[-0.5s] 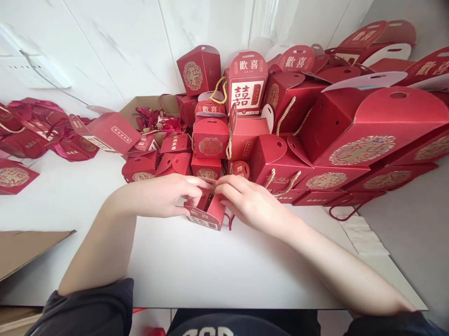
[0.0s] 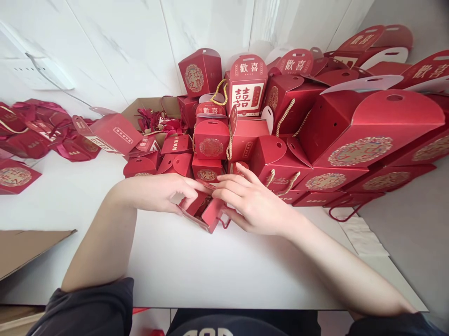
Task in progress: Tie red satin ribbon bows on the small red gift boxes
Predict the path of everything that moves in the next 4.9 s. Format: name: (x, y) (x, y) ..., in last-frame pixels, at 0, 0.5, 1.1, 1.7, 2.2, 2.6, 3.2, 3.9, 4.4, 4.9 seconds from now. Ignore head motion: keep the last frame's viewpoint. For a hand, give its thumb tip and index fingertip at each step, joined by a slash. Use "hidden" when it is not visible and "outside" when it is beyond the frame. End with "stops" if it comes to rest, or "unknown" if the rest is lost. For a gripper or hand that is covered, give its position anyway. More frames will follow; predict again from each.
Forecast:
small red gift box with red cord handles: (206, 211) (215, 208) (212, 200) stops
red satin ribbon: hidden hidden hidden (173, 125) (174, 179) (208, 151) (242, 187) (247, 207) (263, 227) (267, 222)
left hand: (184, 210)/(178, 214) (192, 188)/(198, 192) (180, 162)/(183, 157) (173, 119)/(168, 118) (196, 155)/(192, 165) (184, 126)/(204, 137) (208, 155)/(210, 155) (251, 210)/(249, 211) (226, 275)/(217, 264) (222, 224)/(211, 227)
right hand: (225, 208)/(213, 199) (227, 202)/(226, 199) (202, 221)/(200, 192) (199, 222)/(199, 192) (209, 194)/(204, 164) (225, 183)/(214, 191) (256, 195)/(268, 214) (235, 197)/(259, 209) (275, 194)/(319, 209) (300, 191)/(291, 181)

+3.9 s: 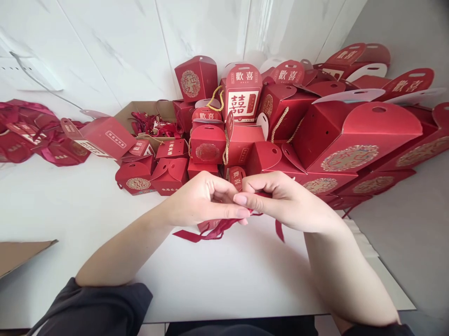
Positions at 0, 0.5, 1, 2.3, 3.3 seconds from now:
small red gift box with red cord handles: (210, 222) (210, 222) (210, 222) (211, 208) (209, 206)
red satin ribbon: (247, 214) (263, 234) (266, 229) (254, 238) (253, 230)
left hand: (251, 217)/(248, 217) (227, 286)/(218, 275) (221, 232)/(210, 235) (227, 214)/(216, 198) (205, 205)/(199, 188)
right hand: (234, 205)/(258, 215) (275, 201)/(318, 215) (299, 197)/(289, 187) (238, 196)/(246, 212) (215, 184)/(213, 192)

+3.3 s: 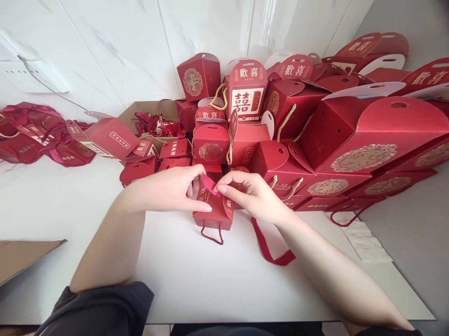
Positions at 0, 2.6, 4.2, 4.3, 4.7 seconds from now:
small red gift box with red cord handles: (213, 207) (202, 203) stops
red satin ribbon: (258, 233) (240, 212) (204, 193) (206, 192) (213, 167)
left hand: (209, 206)/(202, 189) (183, 177)/(185, 173) (171, 188)/(159, 204) unknown
right hand: (219, 185)/(217, 193) (242, 197)/(246, 208) (255, 192)/(240, 191) (255, 192)/(240, 191) (229, 150)/(220, 144)

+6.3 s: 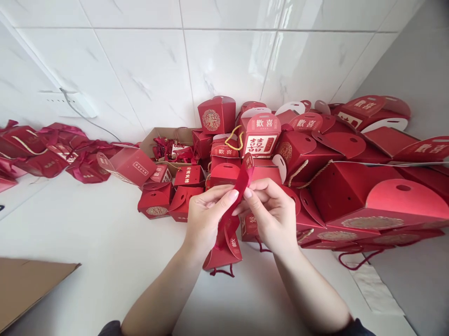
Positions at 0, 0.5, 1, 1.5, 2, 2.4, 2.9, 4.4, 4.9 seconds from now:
small red gift box with red cord handles: (223, 247) (223, 247) (223, 247) (223, 247) (223, 247) (223, 247) (227, 253) (232, 255) (232, 257)
red satin ribbon: (236, 196) (239, 199) (244, 198) (250, 201) (248, 199) (244, 219) (249, 227) (230, 215) (225, 229)
left hand: (236, 192)/(240, 186) (238, 196)/(238, 198) (243, 198)/(239, 204) (250, 202)/(245, 207) (245, 202)/(242, 205) (228, 235)/(239, 209) (224, 258)/(228, 231) (237, 257)/(235, 253) (236, 255)/(233, 253)
right hand: (245, 193)/(245, 194) (257, 192)/(249, 200) (264, 184)/(258, 191) (268, 181)/(262, 187) (251, 192)/(251, 200) (259, 194)/(262, 204) (261, 204)/(269, 218) (243, 196)/(239, 191) (237, 249)/(228, 242)

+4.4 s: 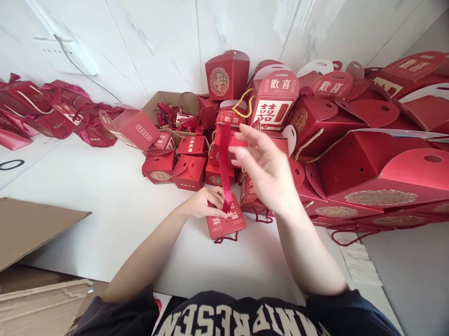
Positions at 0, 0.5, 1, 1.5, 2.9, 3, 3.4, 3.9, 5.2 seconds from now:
red satin ribbon: (225, 175) (221, 195) (220, 196) (226, 194) (208, 220) (205, 219) (225, 210) (220, 211) (229, 213)
right hand: (240, 156)/(236, 152) (231, 212)/(222, 205) (228, 210)/(217, 206) (229, 203)/(229, 202) (198, 237)/(195, 235) (214, 229)/(213, 218) (234, 212)/(235, 218) (237, 233)/(229, 232) (239, 218)/(229, 210)

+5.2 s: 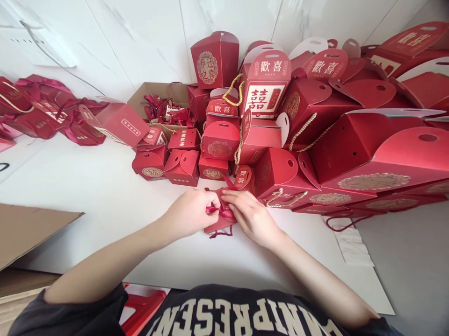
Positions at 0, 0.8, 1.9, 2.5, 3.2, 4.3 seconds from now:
small red gift box with red cord handles: (220, 212) (214, 216) (215, 214) (215, 214) (214, 214) (227, 241)
red satin ribbon: (222, 207) (219, 227) (218, 227) (218, 225) (218, 224) (225, 234)
left hand: (213, 213)/(217, 213) (211, 212)/(211, 215) (211, 212)/(213, 214) (210, 212)/(211, 213) (211, 210)/(212, 213) (216, 235)/(220, 239)
right hand: (233, 211)/(221, 203) (220, 214)/(218, 216) (225, 208)/(221, 210) (224, 208)/(215, 208) (225, 208)/(213, 205) (247, 223)/(247, 225)

